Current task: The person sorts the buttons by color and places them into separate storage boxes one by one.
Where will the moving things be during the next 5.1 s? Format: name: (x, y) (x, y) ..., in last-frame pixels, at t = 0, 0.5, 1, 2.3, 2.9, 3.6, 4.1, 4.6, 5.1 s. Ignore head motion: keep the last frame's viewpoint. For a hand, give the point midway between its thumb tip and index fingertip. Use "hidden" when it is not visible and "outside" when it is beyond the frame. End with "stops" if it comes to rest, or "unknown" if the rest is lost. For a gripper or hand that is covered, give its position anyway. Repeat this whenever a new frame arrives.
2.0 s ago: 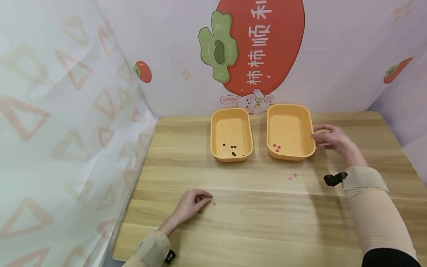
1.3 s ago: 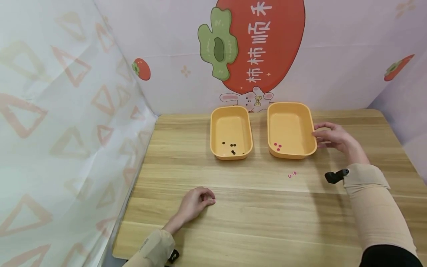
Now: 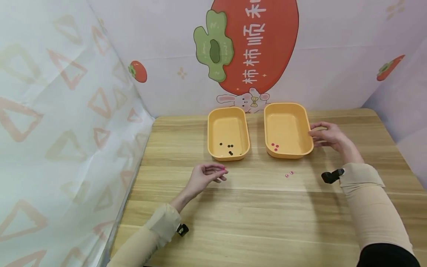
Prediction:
small pink button: (225, 171) (245, 138) (271, 133) hidden (277, 146) stops
small pink button: (287, 175) (287, 175) (287, 175) (287, 175) (287, 175) (289, 174) (288, 174) (284, 168) (274, 146)
left hand: (225, 171) (248, 141) (274, 133) (290, 157) (291, 174) (291, 175) (289, 176) (285, 171) (276, 147)

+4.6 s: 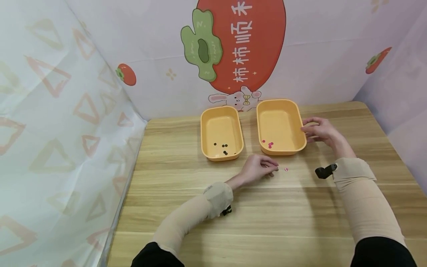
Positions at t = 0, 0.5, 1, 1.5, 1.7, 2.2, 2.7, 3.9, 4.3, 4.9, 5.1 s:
small pink button: (278, 166) (267, 144) (268, 129) (273, 129) (273, 129) hidden hidden (267, 147) stops
left hand: (279, 169) (268, 146) (269, 129) (274, 128) (274, 129) (274, 133) (275, 147) (287, 170) (289, 171) stops

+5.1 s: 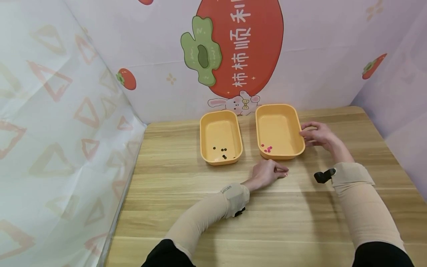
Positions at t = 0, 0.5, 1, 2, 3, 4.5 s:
small pink button: (287, 174) (285, 175) (284, 175) (278, 175) (264, 139) (268, 145)
left hand: (290, 174) (288, 176) (286, 177) (279, 177) (266, 140) (274, 137)

